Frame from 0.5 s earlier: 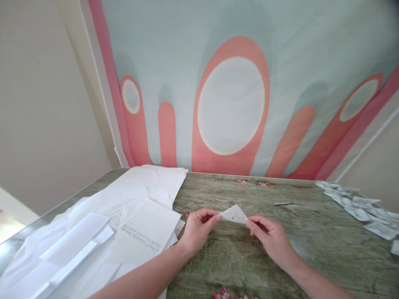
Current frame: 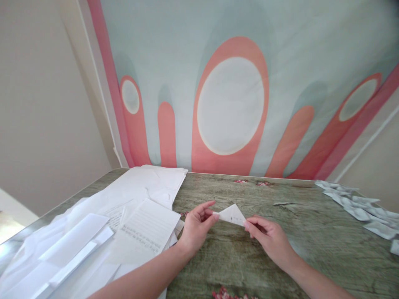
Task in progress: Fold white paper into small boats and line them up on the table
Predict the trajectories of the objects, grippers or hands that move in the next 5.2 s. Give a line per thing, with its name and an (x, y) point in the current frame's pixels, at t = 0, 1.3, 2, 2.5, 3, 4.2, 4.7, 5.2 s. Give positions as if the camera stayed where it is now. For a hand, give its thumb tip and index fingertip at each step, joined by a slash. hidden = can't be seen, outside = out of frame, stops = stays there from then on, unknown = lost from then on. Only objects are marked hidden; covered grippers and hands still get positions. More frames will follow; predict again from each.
folded white paper: (233, 216) (233, 217) (233, 225) (235, 217) (234, 220) (235, 222) (229, 225) (228, 223)
left hand: (220, 217)/(216, 208) (217, 224)/(223, 221) (217, 224)/(223, 225) (219, 225)/(218, 222) (218, 224)/(222, 224) (224, 221)/(223, 222) (221, 215)/(221, 220) (217, 210)/(218, 218)
right hand: (246, 224)/(243, 229) (249, 220)/(244, 215) (249, 224)/(244, 218) (252, 218)/(248, 214) (250, 221)/(246, 220) (248, 220)/(247, 228) (243, 227)/(245, 238) (243, 227)/(247, 241)

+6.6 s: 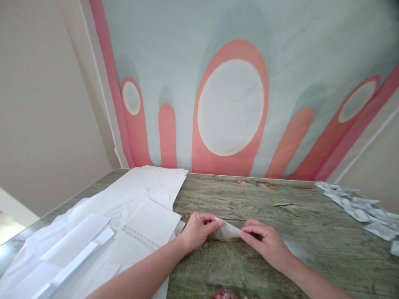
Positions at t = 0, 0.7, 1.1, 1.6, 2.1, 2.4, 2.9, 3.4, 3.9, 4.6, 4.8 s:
folded white paper: (229, 230) (228, 231) (229, 234) (230, 235) (228, 229) (228, 229) (227, 232) (231, 238) (235, 238) (236, 242) (235, 243)
left hand: (224, 222)/(224, 230) (223, 221)/(223, 230) (225, 224)/(226, 233) (225, 223)/(226, 215) (233, 240)/(228, 224) (233, 242)/(223, 216) (233, 242)/(231, 222) (233, 235)/(232, 218) (233, 236)/(236, 218) (227, 246)/(234, 220) (225, 245)/(237, 228)
right hand: (241, 234)/(240, 242) (240, 237)/(243, 249) (240, 239)/(238, 248) (239, 239)/(241, 253) (240, 240)/(238, 247) (239, 241)/(238, 248) (237, 247)/(237, 257) (237, 243)/(234, 244) (241, 239)/(234, 234) (245, 237)/(237, 237) (246, 239)/(235, 236)

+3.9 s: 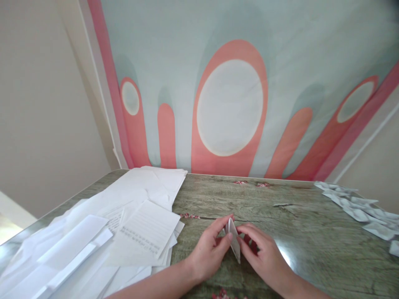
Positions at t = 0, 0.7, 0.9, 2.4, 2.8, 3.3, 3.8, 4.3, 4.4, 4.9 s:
left hand: (233, 237)/(235, 219) (226, 247)/(234, 221) (224, 246)/(236, 228) (239, 267)/(236, 232) (239, 261)/(233, 229) (240, 263)/(232, 232) (237, 258)/(232, 227) (237, 262)/(229, 230) (237, 264)/(228, 231) (233, 263)/(230, 234)
right hand: (241, 240)/(234, 235) (245, 238)/(236, 238) (246, 240)/(235, 237) (240, 249)/(231, 236) (241, 248)/(232, 238) (242, 249)/(231, 225) (238, 246)/(229, 225) (235, 246)/(225, 231) (235, 246)/(225, 231) (235, 271)/(227, 231)

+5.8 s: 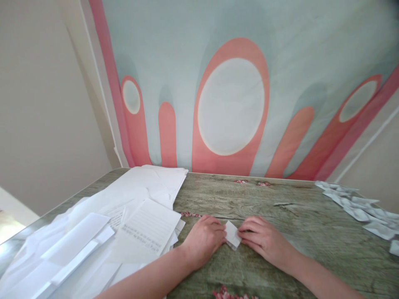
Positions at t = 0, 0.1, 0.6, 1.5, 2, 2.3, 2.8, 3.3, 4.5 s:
left hand: (228, 241)/(227, 241) (227, 239)/(228, 239) (224, 229)/(223, 234) (221, 230)/(220, 227) (221, 229)/(221, 230) (221, 229)/(221, 230) (221, 229)/(223, 225) (231, 239)/(232, 237) (229, 246)/(231, 235)
right hand: (243, 242)/(237, 241) (243, 240)/(237, 240) (241, 230)/(243, 238) (241, 229)/(245, 235) (241, 229)/(245, 235) (241, 229)/(244, 234) (241, 230)/(242, 231) (241, 230)/(242, 232) (248, 239)/(244, 240)

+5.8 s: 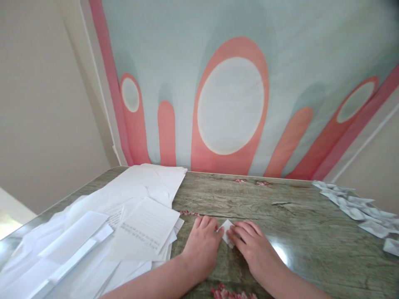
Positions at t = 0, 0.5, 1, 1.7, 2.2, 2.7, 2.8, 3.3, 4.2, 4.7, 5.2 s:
folded white paper: (227, 232) (226, 232) (228, 233) (230, 234) (232, 232) (231, 235) (231, 235) (227, 241) (228, 232) (237, 234) (235, 230)
left hand: (218, 242)/(223, 234) (218, 243)/(216, 236) (223, 249)/(223, 241) (225, 245)/(224, 234) (224, 248)/(225, 237) (223, 243)/(229, 235) (225, 241)/(229, 235) (221, 242)/(224, 223) (227, 229)/(224, 230) (234, 233)/(232, 227) (227, 232)/(227, 231)
right hand: (233, 240)/(226, 234) (232, 241)/(227, 237) (234, 238)/(226, 236) (239, 230)/(227, 224) (248, 229)/(235, 224) (238, 233)/(242, 236) (239, 233)/(242, 236) (236, 236)/(239, 241) (239, 231)/(238, 240) (231, 241)/(230, 245) (239, 238)/(235, 237)

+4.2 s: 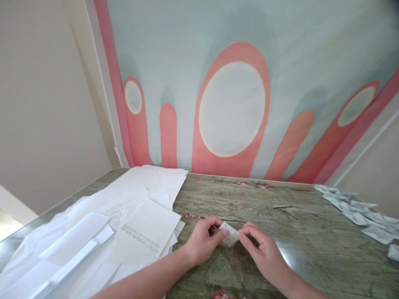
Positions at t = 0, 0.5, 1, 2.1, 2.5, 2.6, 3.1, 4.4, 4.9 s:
folded white paper: (229, 235) (239, 237) (236, 234) (231, 237) (230, 235) (230, 234) stops
left hand: (228, 232)/(226, 234) (235, 237)/(233, 231) (229, 236)/(228, 235) (222, 242)/(226, 243) (227, 239)/(224, 247) (226, 237)/(225, 244) (223, 234)/(223, 238) (235, 254)/(237, 238) (235, 256)/(235, 239)
right hand: (240, 235)/(240, 244) (232, 245)/(232, 249) (241, 242)/(236, 240) (243, 241)/(240, 247) (240, 239)/(240, 247) (240, 238)/(241, 247) (239, 234)/(242, 243) (239, 234)/(242, 239) (246, 247)/(234, 242)

